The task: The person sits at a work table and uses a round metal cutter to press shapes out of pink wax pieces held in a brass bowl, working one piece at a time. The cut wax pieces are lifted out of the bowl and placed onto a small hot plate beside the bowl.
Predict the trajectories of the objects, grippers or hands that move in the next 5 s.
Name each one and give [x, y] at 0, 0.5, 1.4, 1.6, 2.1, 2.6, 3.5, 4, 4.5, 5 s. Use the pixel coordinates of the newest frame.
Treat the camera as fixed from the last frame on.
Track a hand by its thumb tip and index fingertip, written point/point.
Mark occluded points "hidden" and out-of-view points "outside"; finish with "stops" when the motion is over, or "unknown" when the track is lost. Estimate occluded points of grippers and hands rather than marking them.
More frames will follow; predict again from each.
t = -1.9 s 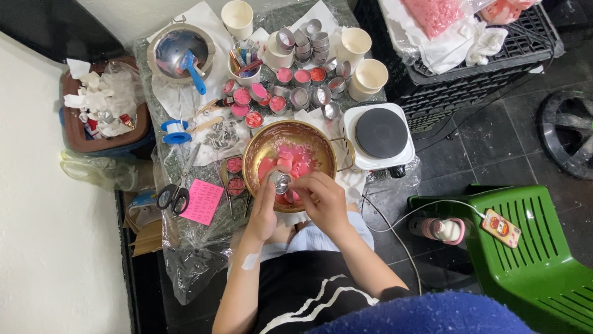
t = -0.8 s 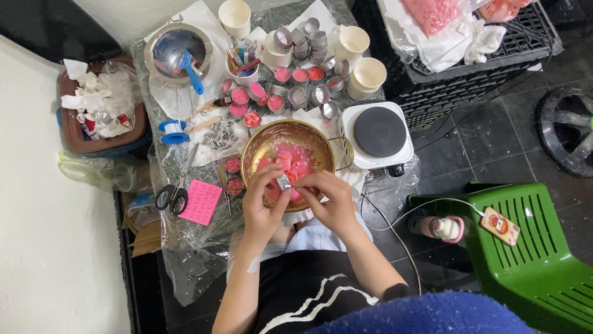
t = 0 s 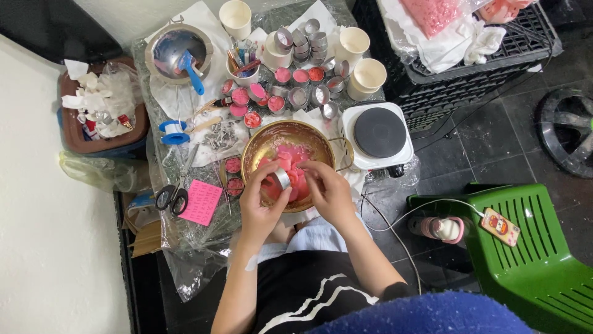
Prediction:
metal tealight cup with pink wax: [281, 179] [279, 179] [281, 180] [278, 181] [278, 184] [285, 177] [267, 173] [262, 178] [276, 181] [279, 183]
left hand: [288, 188]/[273, 165] [288, 189]/[276, 166] [285, 187]/[277, 169] [283, 189]/[274, 171] [285, 190]/[274, 176] [279, 183]/[279, 166] [275, 183]/[261, 161] [246, 177]/[261, 163] [262, 181]/[274, 165] [269, 188]/[276, 168]
right hand: [308, 175]/[302, 166] [304, 178]/[306, 175] [295, 187]/[293, 180] [299, 176]/[298, 172] [292, 189]/[295, 185] [292, 188]/[295, 177] [305, 176]/[306, 161] [303, 177]/[299, 166] [297, 185]/[297, 178] [299, 183]/[298, 177]

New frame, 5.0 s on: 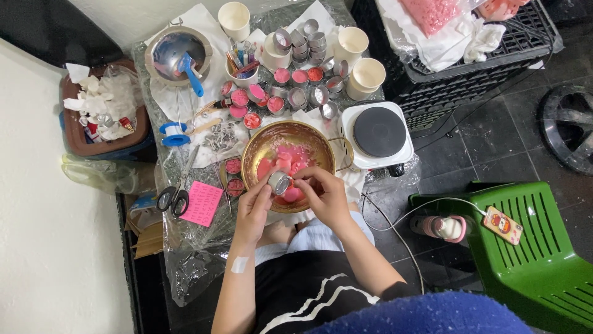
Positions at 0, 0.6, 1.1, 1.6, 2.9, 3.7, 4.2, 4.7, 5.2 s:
metal tealight cup with pink wax: [279, 183] [285, 184] [278, 185] [277, 183] [274, 185] [285, 190] [267, 183] [275, 188] [271, 183]
thin metal pick tool: [293, 180] hidden hidden [303, 173] [291, 186] hidden hidden hidden hidden
left hand: [269, 188]/[276, 169] [273, 188]/[280, 173] [264, 183]/[277, 170] [271, 189]/[276, 170] [285, 192]/[264, 176] [292, 200]/[280, 179] [259, 185]/[263, 167] [260, 181]/[276, 175] [283, 195]/[262, 175]
right hand: [298, 183]/[298, 177] [300, 182]/[300, 179] [307, 177]/[304, 168] [304, 176]/[305, 169] [301, 193]/[297, 185] [300, 186]/[297, 180] [310, 179]/[296, 160] [290, 190]/[287, 180] [300, 185]/[318, 183]

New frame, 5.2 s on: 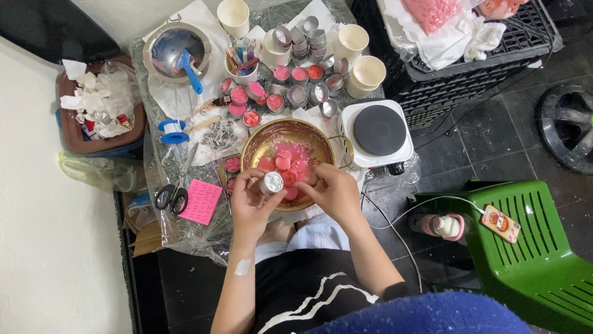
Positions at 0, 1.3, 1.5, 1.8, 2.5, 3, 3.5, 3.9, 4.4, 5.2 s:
metal tealight cup with pink wax: [271, 183] [281, 187] [282, 185] [277, 184] [283, 186] [275, 181] [251, 179] [259, 178] [235, 175] [227, 178]
thin metal pick tool: hidden hidden hidden hidden hidden [296, 173] [309, 164] [311, 162] [313, 170] [306, 173]
left hand: [283, 194]/[263, 174] [290, 197]/[276, 175] [291, 196]/[274, 174] [289, 192]/[269, 173] [292, 193]/[277, 179] [284, 192]/[269, 180] [264, 188]/[237, 178] [266, 185]/[244, 185] [245, 182]/[223, 176] [238, 182]/[213, 171]
right hand: [300, 185]/[318, 182] [299, 185]/[311, 185] [307, 177]/[303, 170] [303, 187]/[302, 173] [302, 188]/[301, 181] [305, 179]/[303, 172] [312, 173]/[315, 166] [316, 175]/[313, 160] [313, 175]/[325, 175] [303, 176]/[314, 175]

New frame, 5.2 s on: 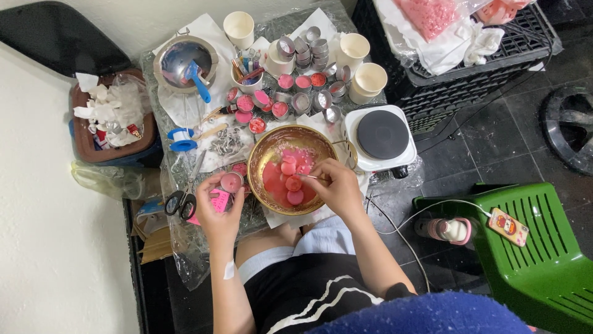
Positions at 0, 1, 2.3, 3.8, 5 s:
metal tealight cup with pink wax: [231, 183] [204, 196] [218, 200] [243, 187] [301, 168]
thin metal pick tool: [309, 176] [315, 164] [313, 155] [316, 162] [328, 142]
left hand: [242, 187]/[218, 177] [214, 201]/[189, 186] [227, 203]/[211, 184] [252, 191]/[226, 171] [295, 166]/[289, 152]
right hand: [306, 180]/[316, 178] [321, 165]/[316, 161] [318, 161]/[315, 157] [315, 171]/[325, 175] [314, 160]/[316, 160]

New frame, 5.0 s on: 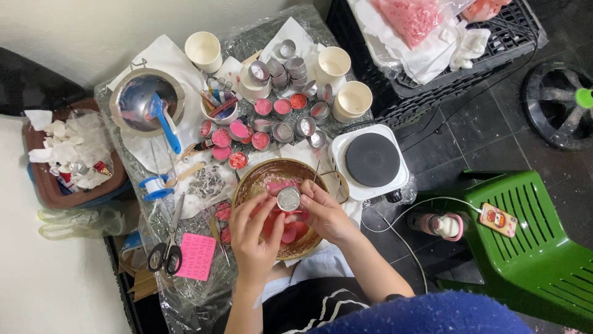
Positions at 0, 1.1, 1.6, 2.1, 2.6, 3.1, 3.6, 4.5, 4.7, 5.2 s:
metal tealight cup with pink wax: [289, 199] [382, 152] stops
thin metal pick tool: [316, 173] [411, 189] [411, 187] [411, 184] [416, 129] [369, 124] [365, 126] [359, 130] [359, 131] [354, 131]
left hand: [283, 213]/[274, 200] [270, 216]/[266, 212] [267, 215]/[263, 212] [265, 215]/[260, 210] [270, 217]/[267, 199] [303, 167]/[304, 151] [335, 164]/[337, 141] stops
right hand: [303, 195]/[304, 194] [387, 203]/[418, 189] [386, 201]/[418, 181] [396, 199]/[419, 186] [427, 138]/[425, 137] [378, 126]/[376, 125] [377, 128]/[374, 127] [371, 129]/[370, 129] [370, 129]/[369, 130] [365, 129]/[364, 132]

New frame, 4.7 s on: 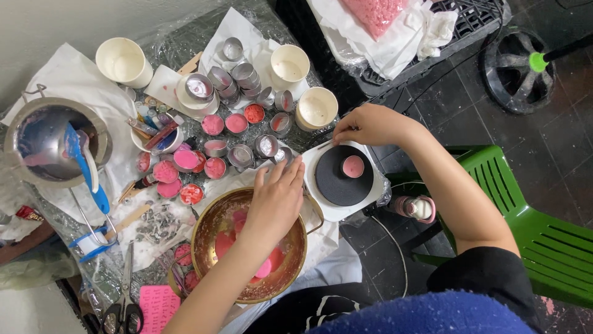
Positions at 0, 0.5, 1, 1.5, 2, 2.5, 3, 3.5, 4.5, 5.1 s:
thin metal pick tool: [325, 144] [319, 145] [328, 143] [328, 135] [324, 135] [336, 131] [339, 132] [343, 134] [291, 210] [265, 256]
left hand: [300, 189]/[300, 163] [297, 189]/[299, 163] [298, 188]/[299, 164] [298, 188]/[300, 164] [299, 182]/[300, 164] [307, 159]/[309, 155] [311, 153]/[315, 152] [311, 151]/[314, 151] [246, 270]/[239, 264] [249, 272]/[245, 266]
right hand: [338, 141]/[337, 141] [331, 143]/[331, 144] [341, 142]/[340, 140] [339, 140]/[338, 140] [334, 141]/[334, 138] [353, 129]/[354, 126] [356, 133]/[356, 131] [360, 134]/[361, 132] [305, 227]/[303, 217] [281, 245]/[271, 235]

